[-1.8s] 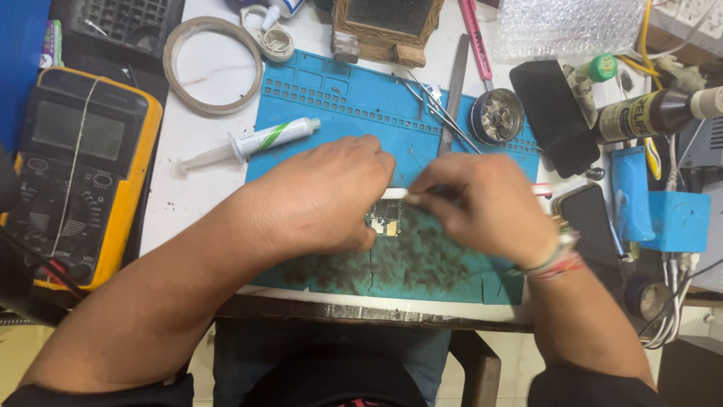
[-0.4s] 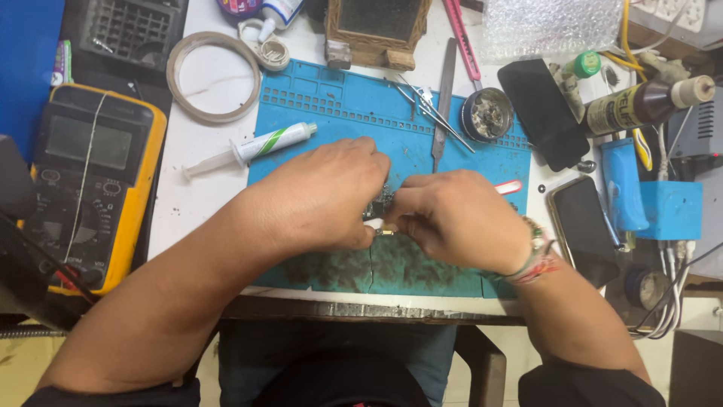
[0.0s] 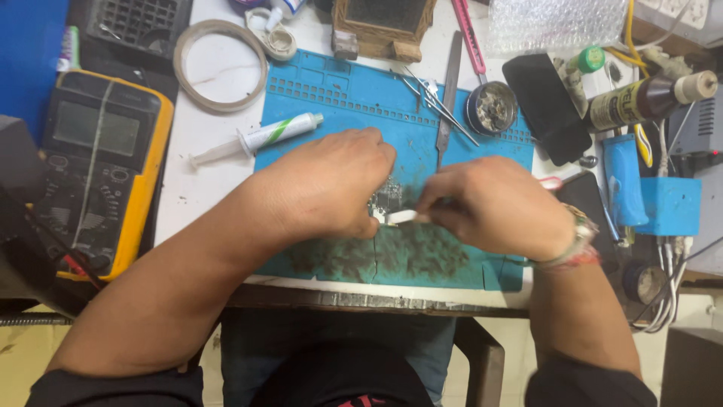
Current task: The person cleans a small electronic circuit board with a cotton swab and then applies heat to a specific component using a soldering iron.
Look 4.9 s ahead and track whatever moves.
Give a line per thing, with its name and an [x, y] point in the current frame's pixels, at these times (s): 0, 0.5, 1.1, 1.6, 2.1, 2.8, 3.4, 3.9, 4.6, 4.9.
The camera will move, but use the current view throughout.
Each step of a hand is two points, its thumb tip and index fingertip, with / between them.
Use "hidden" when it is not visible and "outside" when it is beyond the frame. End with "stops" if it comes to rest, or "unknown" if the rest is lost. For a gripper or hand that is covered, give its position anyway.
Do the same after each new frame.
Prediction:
white and pink toothbrush: [402, 216] [613, 227] [625, 212] [622, 210] [583, 200] [404, 201] [401, 190] [398, 207] [389, 212] [387, 199]
small circuit board: [386, 201] [390, 208] [391, 209] [391, 209] [390, 209] [388, 213] [388, 210] [389, 216] [388, 203] [387, 213]
smartphone in a case: [587, 209] [591, 229] [592, 219] [595, 213] [588, 209] stops
right hand: [434, 224]/[426, 217] [562, 263]/[624, 222] [565, 237]/[625, 217] [567, 235]/[627, 220] [538, 221]/[580, 187] [425, 208]/[414, 196] [425, 205]/[411, 194] [425, 218]/[405, 208] [423, 220]/[407, 212] [419, 207]/[403, 196]

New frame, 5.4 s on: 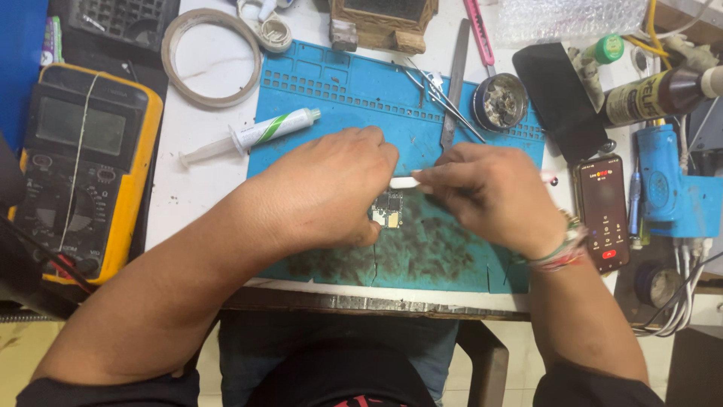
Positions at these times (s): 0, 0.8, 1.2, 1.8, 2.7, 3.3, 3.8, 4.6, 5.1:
white and pink toothbrush: [406, 182] [389, 193] [404, 185] [399, 187] [379, 200] [521, 225] [381, 203] [392, 215] [400, 210]
right hand: [429, 191]/[412, 178] [418, 208]/[402, 191] [423, 197]/[419, 185] [413, 200]/[407, 188] [405, 220]/[392, 201] [408, 212]/[396, 196] [402, 215]/[391, 207] [425, 221]/[417, 212] [432, 213]/[424, 206]

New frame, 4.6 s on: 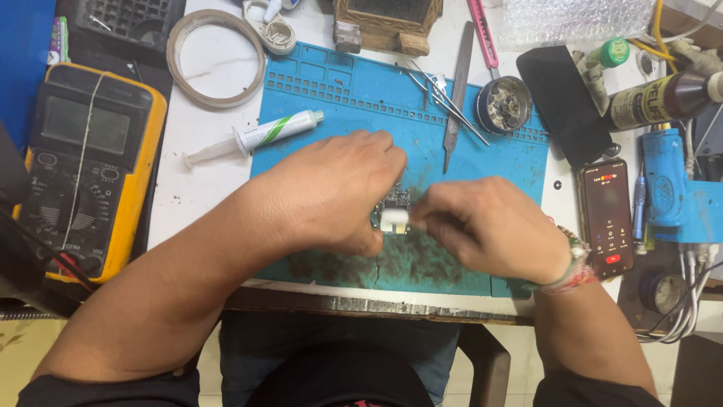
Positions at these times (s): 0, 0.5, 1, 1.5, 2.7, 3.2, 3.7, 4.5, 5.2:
white and pink toothbrush: [396, 216] [404, 211] [404, 218] [405, 214] [387, 205] [528, 216] [382, 210] [389, 194] [389, 198]
small circuit board: [393, 205] [390, 210] [387, 211] [387, 211] [389, 217] stops
right hand: [429, 222]/[421, 213] [436, 215]/[428, 207] [439, 222]/[429, 214] [435, 215]/[427, 211] [416, 218]/[407, 210] [409, 207]/[402, 196] [411, 217]/[404, 213] [409, 206]/[409, 202] [409, 211]/[409, 204]

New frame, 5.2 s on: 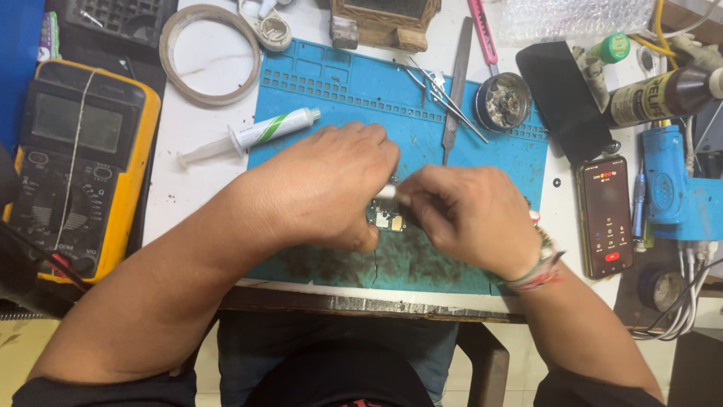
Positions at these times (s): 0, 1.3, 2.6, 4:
white and pink toothbrush: [387, 192] [396, 195] [393, 186] [405, 190]
right hand: [408, 205]/[408, 199] [425, 208]/[415, 200] [417, 198]/[410, 191] [434, 203]/[422, 193]

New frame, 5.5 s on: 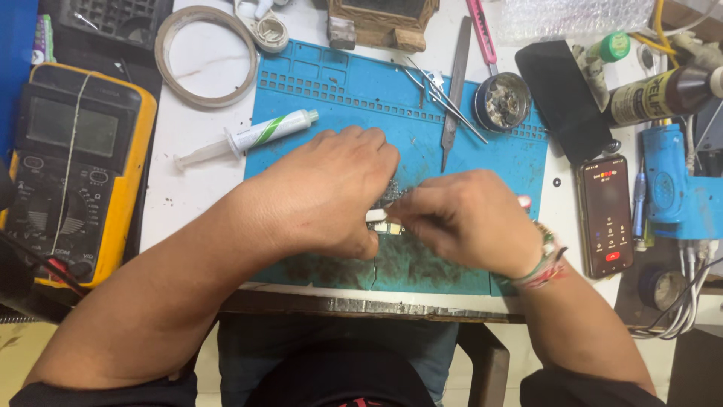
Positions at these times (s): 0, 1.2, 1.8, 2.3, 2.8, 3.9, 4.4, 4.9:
white and pink toothbrush: [377, 215] [398, 189] [393, 185] [406, 182] [529, 194] [528, 198] [402, 193] [414, 183]
left hand: [366, 241]/[374, 175] [364, 242]/[376, 175] [364, 239]/[375, 174] [364, 239]/[374, 173] [363, 240]/[373, 173] [365, 239]/[371, 176] [365, 210]/[385, 150] [362, 226]/[372, 168]
right hand: [418, 222]/[405, 212] [418, 198]/[412, 188] [418, 199]/[412, 191] [424, 193]/[419, 184] [407, 199]/[399, 188] [406, 206]/[399, 198] [426, 198]/[434, 194] [435, 189]/[443, 182]

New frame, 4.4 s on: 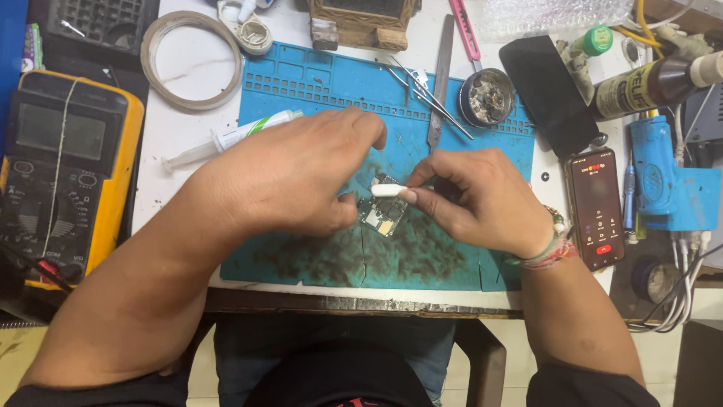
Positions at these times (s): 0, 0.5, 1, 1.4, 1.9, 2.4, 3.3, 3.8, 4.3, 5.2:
white and pink toothbrush: [389, 190] [400, 180] [379, 188] [383, 184] [383, 181] [386, 190] [382, 216] [377, 201] [389, 193] [395, 191]
small circuit board: [383, 210] [365, 195] [363, 199] [368, 199] [370, 198] [371, 203] [377, 197] [375, 209] stops
left hand: [352, 208]/[369, 149] [350, 224]/[358, 167] [356, 224]/[363, 168] [358, 223]/[360, 171] [358, 222]/[360, 171] [360, 227]/[362, 174] [350, 232]/[364, 177] stops
right hand: [412, 195]/[420, 190] [421, 185]/[428, 178] [405, 196]/[408, 191] [404, 194]/[409, 189] [398, 192]/[408, 187] [400, 199]/[410, 195] [401, 217]/[410, 212] [399, 213]/[412, 208] [408, 207]/[409, 201] [409, 202]/[416, 198]

